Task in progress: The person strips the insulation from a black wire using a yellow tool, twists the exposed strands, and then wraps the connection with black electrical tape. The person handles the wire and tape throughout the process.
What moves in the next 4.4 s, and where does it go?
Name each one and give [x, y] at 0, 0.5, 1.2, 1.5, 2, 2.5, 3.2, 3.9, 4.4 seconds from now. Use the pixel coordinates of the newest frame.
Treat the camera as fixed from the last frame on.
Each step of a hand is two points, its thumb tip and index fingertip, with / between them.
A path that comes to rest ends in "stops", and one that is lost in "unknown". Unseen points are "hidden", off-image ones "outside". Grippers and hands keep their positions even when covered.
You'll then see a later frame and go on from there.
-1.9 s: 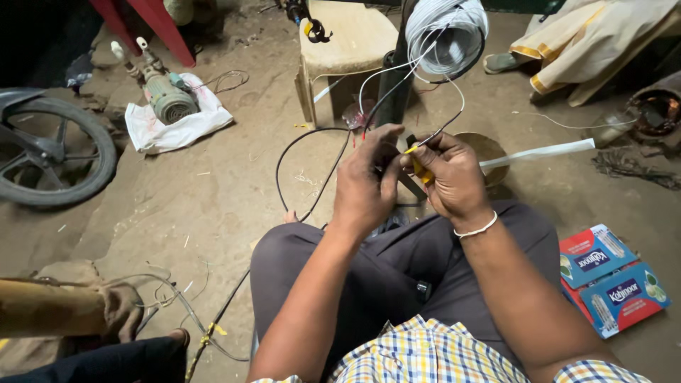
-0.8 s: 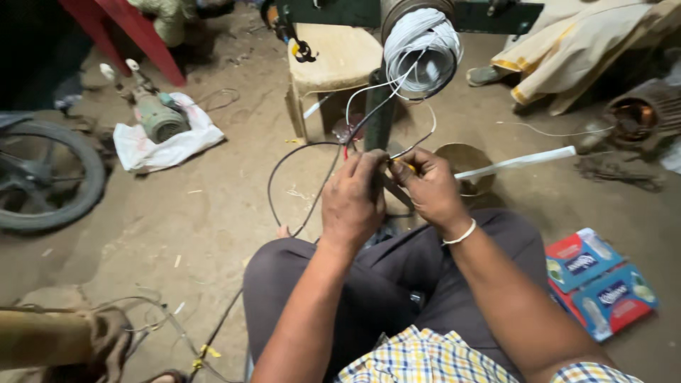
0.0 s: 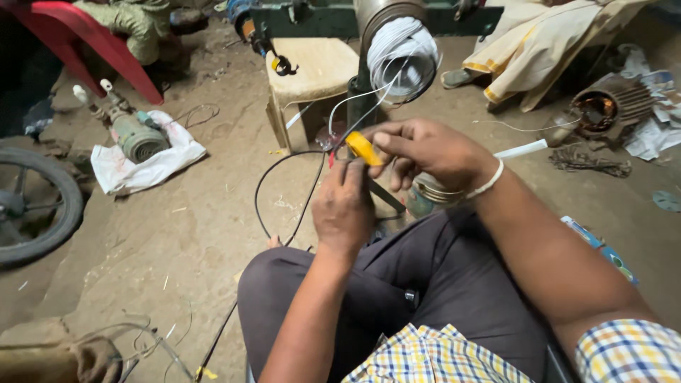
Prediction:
black tape strip with yellow backing: [363, 149] [376, 170] [390, 188] [366, 144] [374, 192] [395, 167] [381, 173] [366, 168] [377, 165]
black cable with red and yellow wire ends: [332, 156] [327, 153] [321, 151] [331, 161] [328, 154] [323, 151] [333, 153] [318, 143] [328, 140]
left hand: [362, 178]/[363, 158] [361, 174]/[360, 163] [356, 167]/[356, 159] [369, 178]/[367, 160] [364, 179]/[372, 161] [351, 173]/[351, 153] [365, 179]/[370, 161] [355, 161]/[358, 139] [367, 162]/[372, 147]
right hand: [384, 140]/[368, 141] [403, 122]/[395, 134] [394, 185]/[393, 190] [374, 143]/[371, 151] [398, 170]/[387, 178] [396, 166]/[394, 169] [414, 169]/[396, 180] [416, 126]/[408, 133] [379, 163]/[377, 168]

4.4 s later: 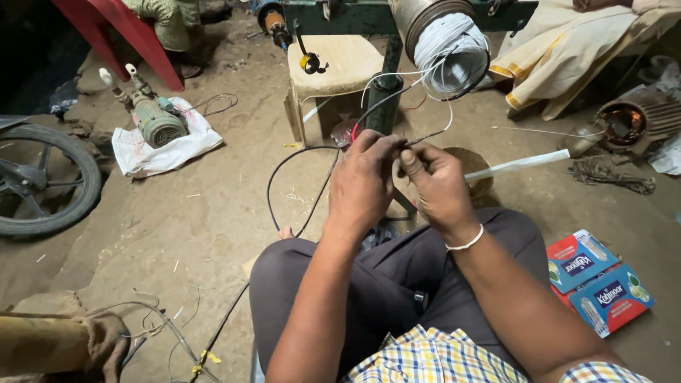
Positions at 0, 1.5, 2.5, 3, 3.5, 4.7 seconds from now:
black tape strip with yellow backing: [401, 160] [411, 167] [412, 155] [405, 132] [420, 144] [420, 173]
black cable with red and yellow wire ends: [354, 130] [357, 134] [360, 130] [352, 133] [350, 130] [370, 135]
left hand: [393, 155]/[399, 140] [390, 160]/[400, 144] [399, 155]/[405, 141] [400, 158]/[402, 138] [393, 160]/[398, 136] [402, 173]/[411, 144]
right hand: [403, 157]/[400, 163] [443, 128]/[434, 134] [417, 162]/[414, 167] [410, 127]/[400, 137] [485, 137]/[411, 139] [446, 135]/[435, 137]

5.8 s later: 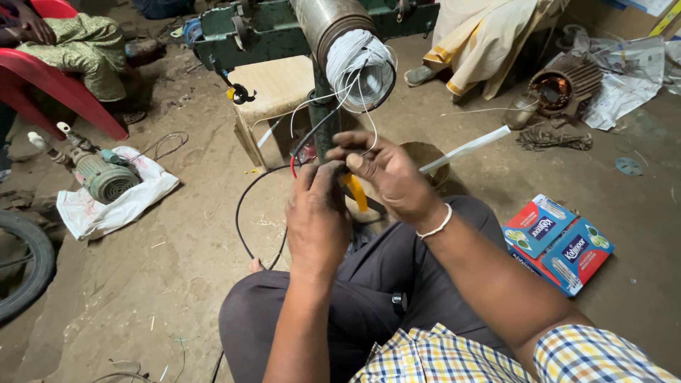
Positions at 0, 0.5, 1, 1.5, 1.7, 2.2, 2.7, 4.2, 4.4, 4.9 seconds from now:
black tape strip with yellow backing: [354, 188] [351, 172] [353, 170] [331, 143] [339, 151] [338, 183] [355, 198] [361, 199] [353, 175] [342, 146]
black cable with red and yellow wire ends: [294, 163] [297, 160] [300, 159] [285, 159] [278, 159] [283, 163] [283, 163] [300, 160] [299, 159] [280, 161]
left hand: [336, 185]/[342, 163] [337, 190]/[345, 161] [338, 187]/[344, 163] [334, 179]/[333, 162] [326, 180]/[326, 162] [319, 191]/[319, 161] [321, 185]/[323, 166] [340, 183]/[345, 158] [340, 187]/[343, 162] [332, 173]/[329, 163]
right hand: [354, 165]/[340, 148] [349, 170]/[343, 171] [360, 165]/[358, 170] [336, 143]/[336, 156] [346, 145]/[344, 170] [358, 147]/[350, 146] [339, 182]/[335, 184] [349, 169]/[336, 165] [359, 181]/[356, 184] [368, 141]/[342, 150]

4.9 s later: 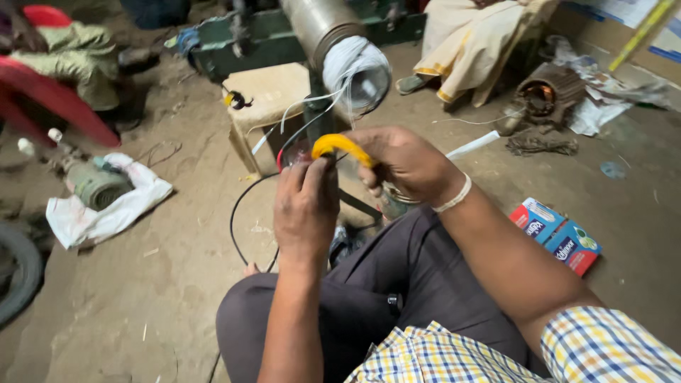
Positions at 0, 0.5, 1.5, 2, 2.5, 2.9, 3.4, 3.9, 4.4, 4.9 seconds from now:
black tape strip with yellow backing: [340, 144] [355, 179] [354, 186] [375, 161] [371, 193] [373, 182] [350, 178] [359, 184] [328, 130] [350, 187]
black cable with red and yellow wire ends: [280, 159] [296, 153] [299, 158] [291, 164] [299, 159] [299, 157] [293, 157] [304, 157] [284, 162] [296, 161]
left hand: [331, 171]/[328, 161] [335, 174]/[338, 154] [339, 176]/[344, 155] [336, 174]/[337, 163] [341, 178]/[346, 154] [334, 167]/[331, 153] [339, 174]/[340, 159] [344, 173]/[347, 160] [339, 168]/[336, 153] [329, 183]/[340, 155]
right hand: [367, 139]/[341, 148] [362, 170]/[360, 177] [350, 170]/[339, 169] [360, 160]/[358, 170] [355, 163]/[337, 155] [376, 178]/[368, 185] [377, 136]/[362, 151] [363, 166]/[358, 173] [360, 128]/[346, 143] [356, 145]/[333, 149]

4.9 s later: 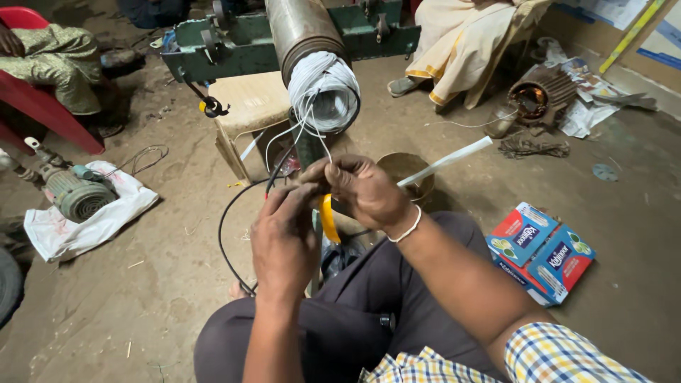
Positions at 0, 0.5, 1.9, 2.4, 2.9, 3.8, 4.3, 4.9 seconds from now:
black tape strip with yellow backing: [328, 216] [319, 185] [338, 214] [308, 166] [332, 219] [264, 192] [363, 226] [322, 184]
black cable with red and yellow wire ends: [268, 189] [261, 187] [273, 187] [259, 200] [269, 194] [273, 191] [273, 179] [251, 194]
left hand: [305, 211]/[316, 182] [301, 205]/[307, 178] [314, 202]/[315, 178] [320, 203]/[316, 182] [317, 198]/[316, 178] [312, 193]/[313, 179] [302, 189]/[300, 178] [298, 191]/[289, 181]
right hand: [332, 172]/[309, 175] [324, 193]/[312, 186] [327, 187]/[317, 184] [311, 168]/[316, 177] [323, 188]/[309, 181] [336, 167]/[318, 165] [348, 178]/[348, 184] [347, 160]/[310, 176]

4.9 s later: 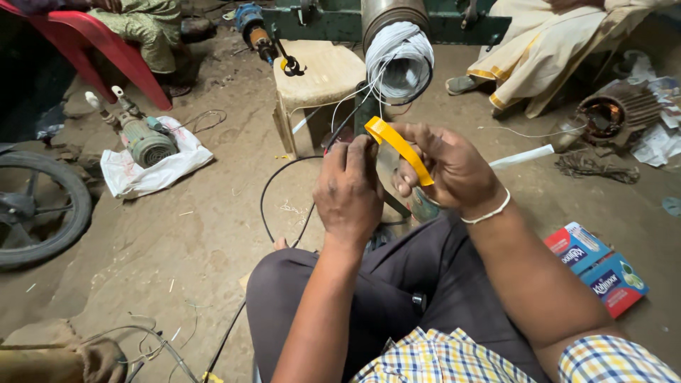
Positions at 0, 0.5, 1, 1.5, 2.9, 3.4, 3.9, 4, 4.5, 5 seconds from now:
black tape strip with yellow backing: [399, 147] [381, 154] [387, 154] [413, 233] [432, 223] [430, 220] [446, 210] [449, 195] [448, 197] [407, 150]
black cable with red and yellow wire ends: [328, 147] [349, 139] [348, 142] [347, 155] [380, 179] [368, 169] [372, 184] [373, 181] [374, 188] [377, 186]
left hand: [372, 151]/[366, 139] [378, 157]/[382, 147] [380, 153]/[379, 147] [396, 197]/[391, 148] [380, 190]/[384, 179] [371, 185]/[366, 165] [380, 195]/[393, 169] [391, 194]/[393, 168] [387, 185]/[370, 177] [392, 165]/[381, 178]
right hand: [430, 126]/[388, 137] [382, 150]/[368, 144] [389, 152]/[397, 147] [415, 219]/[412, 212] [429, 209]/[425, 203] [428, 207]/[425, 201] [439, 193]/[442, 187] [443, 192]/[447, 185] [416, 170]/[414, 169] [415, 117]/[407, 115]

